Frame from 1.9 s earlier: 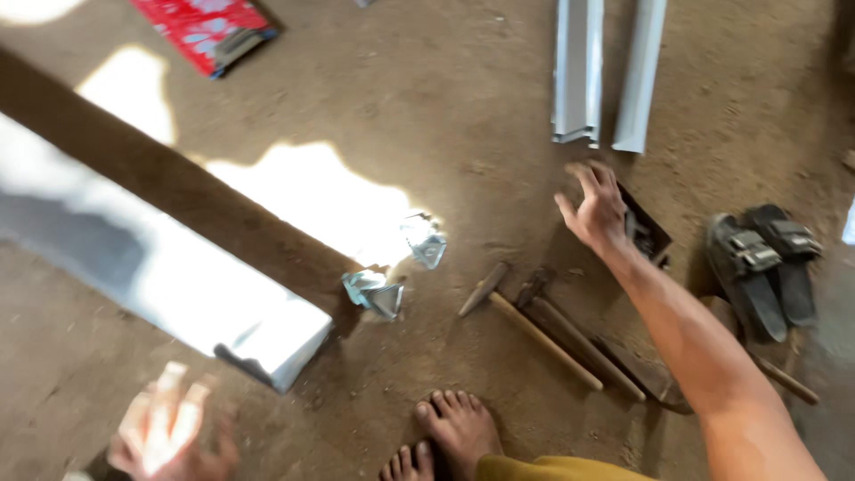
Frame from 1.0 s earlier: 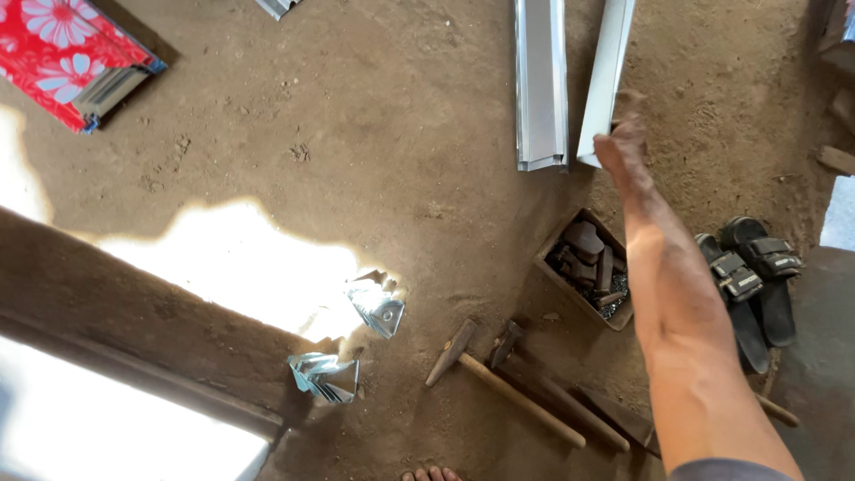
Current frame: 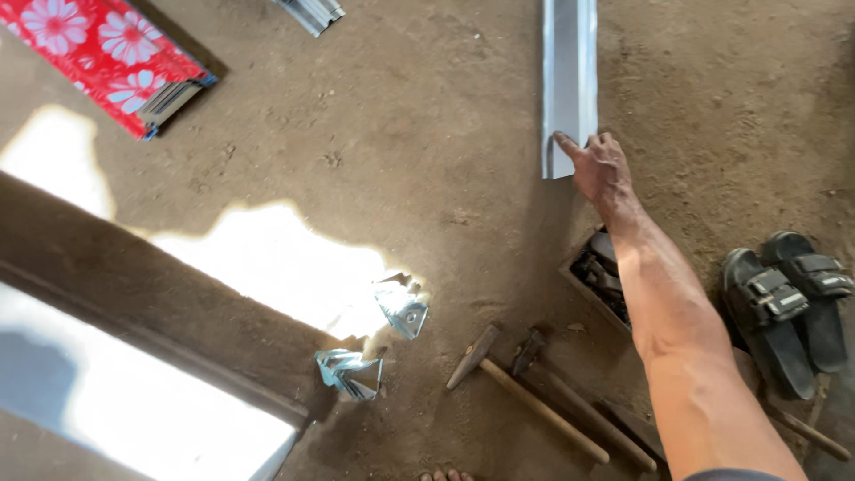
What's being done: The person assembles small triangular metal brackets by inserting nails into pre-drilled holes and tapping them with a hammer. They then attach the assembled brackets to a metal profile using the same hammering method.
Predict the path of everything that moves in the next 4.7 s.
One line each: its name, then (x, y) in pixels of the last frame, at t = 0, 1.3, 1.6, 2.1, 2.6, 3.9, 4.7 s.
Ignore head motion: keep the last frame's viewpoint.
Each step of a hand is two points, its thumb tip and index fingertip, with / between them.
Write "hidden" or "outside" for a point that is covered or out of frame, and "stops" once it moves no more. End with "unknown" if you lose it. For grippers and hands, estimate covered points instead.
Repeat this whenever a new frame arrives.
long silver sheet-metal profile: (570, 87) (460, 318) outside outside outside outside outside
right hand: (580, 158)/(544, 120) (491, 367)/(477, 346) outside (375, 465)/(376, 446) (458, 432)/(466, 420) outside outside

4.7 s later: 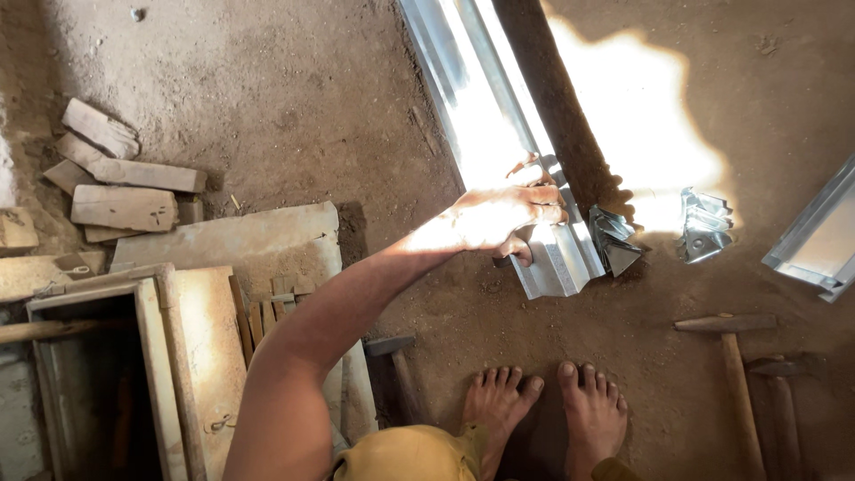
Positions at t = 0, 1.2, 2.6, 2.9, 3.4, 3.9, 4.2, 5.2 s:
long silver sheet-metal profile: (492, 134) (535, 163) (540, 202) (532, 222) (531, 225) (528, 225) (529, 224) (519, 199)
small triangular metal bracket: hidden hidden hidden hidden hidden (653, 324) (641, 332) (601, 293)
left hand: (523, 269)/(568, 218) (519, 263)/(558, 227) (533, 268)/(565, 228) (525, 271)/(561, 227) (525, 273)/(559, 225) (521, 274)/(555, 224) (519, 278)/(556, 233) (546, 282)/(566, 237)
right hand: (573, 398)/(570, 367) (709, 392)/(713, 362) (653, 357)/(659, 346) (584, 337)/(578, 322) (639, 330)/(657, 316) (656, 335)/(671, 317) (630, 346)/(683, 315) (577, 297)/(612, 273)

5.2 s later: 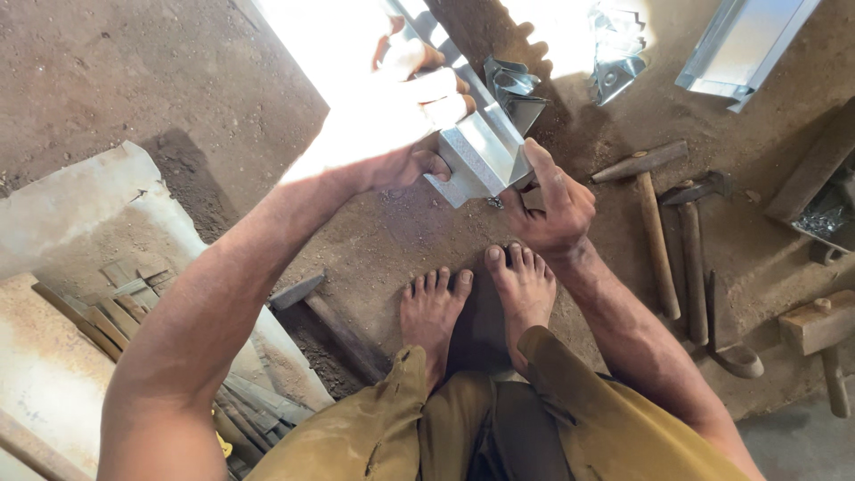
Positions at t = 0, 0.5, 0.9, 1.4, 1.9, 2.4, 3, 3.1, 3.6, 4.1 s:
long silver sheet-metal profile: (394, 60) (385, 43) (377, 36) (342, 26) (356, 39) (352, 39) (352, 42) (351, 46) (341, 49) (340, 45)
small triangular metal bracket: (520, 167) (523, 151) (523, 159) (504, 171) (509, 178) (524, 183) (526, 169) (522, 167) (507, 172) (499, 177)
left hand: (454, 168)/(467, 103) (457, 160)/(470, 97) (456, 145)/(461, 109) (456, 177)/(459, 103) (450, 170)/(460, 107) (452, 171)/(460, 108) (454, 173)/(467, 105) (454, 171)/(469, 106) (452, 160)/(456, 127) (460, 191)/(461, 122)
right hand: (493, 177)/(529, 138) (490, 173)/(522, 126) (491, 166)/(516, 137) (476, 229)/(533, 124) (524, 178)/(520, 162) (509, 206)/(541, 183) (507, 181)/(530, 156) (510, 179)/(532, 149) (498, 203)/(503, 147) (479, 200)/(530, 112)

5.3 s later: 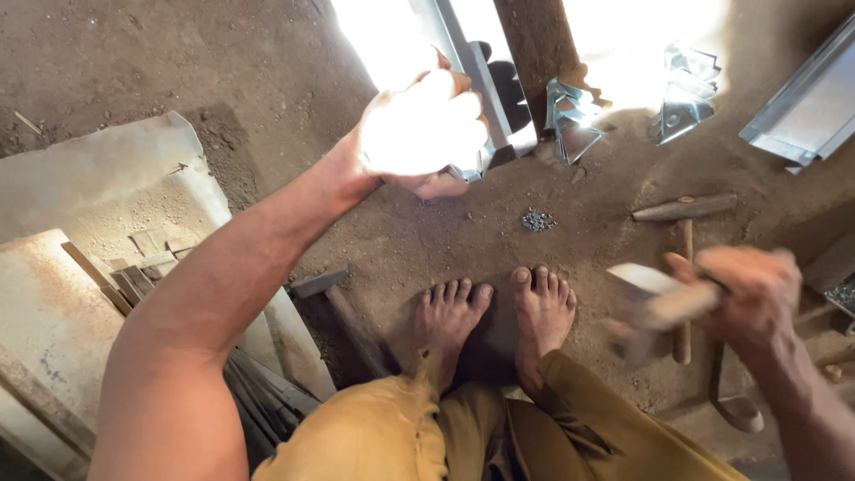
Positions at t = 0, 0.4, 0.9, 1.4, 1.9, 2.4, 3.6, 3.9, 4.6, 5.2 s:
long silver sheet-metal profile: (421, 56) (414, 53) (411, 58) (400, 68) (427, 115) (433, 140) (434, 151) (438, 143) (408, 92) outside
small triangular metal bracket: hidden hidden hidden hidden hidden (465, 222) (468, 226) (467, 212) (456, 197) (448, 185)
dark-headed hammer with wooden handle: (688, 302) (587, 200) (580, 203) (561, 242) (522, 281) (522, 281) (522, 281) (522, 281) hidden hidden
left hand: (471, 168)/(468, 128) (468, 157)/(464, 124) (470, 149)/(480, 113) (467, 156)/(487, 133) (477, 230)/(478, 212) (488, 227)/(451, 169) (486, 231)/(467, 181) (478, 223)/(460, 180) (468, 219)/(445, 186) (471, 187)/(452, 144)
right hand: (666, 272)/(700, 281) (569, 145)/(595, 138) (575, 150)/(596, 152) (572, 240)/(575, 227) (488, 204)/(474, 196) (477, 207)/(477, 208) (562, 241)/(557, 233) (540, 226)/(541, 219) (483, 239)/(469, 200) (480, 202)/(456, 164)

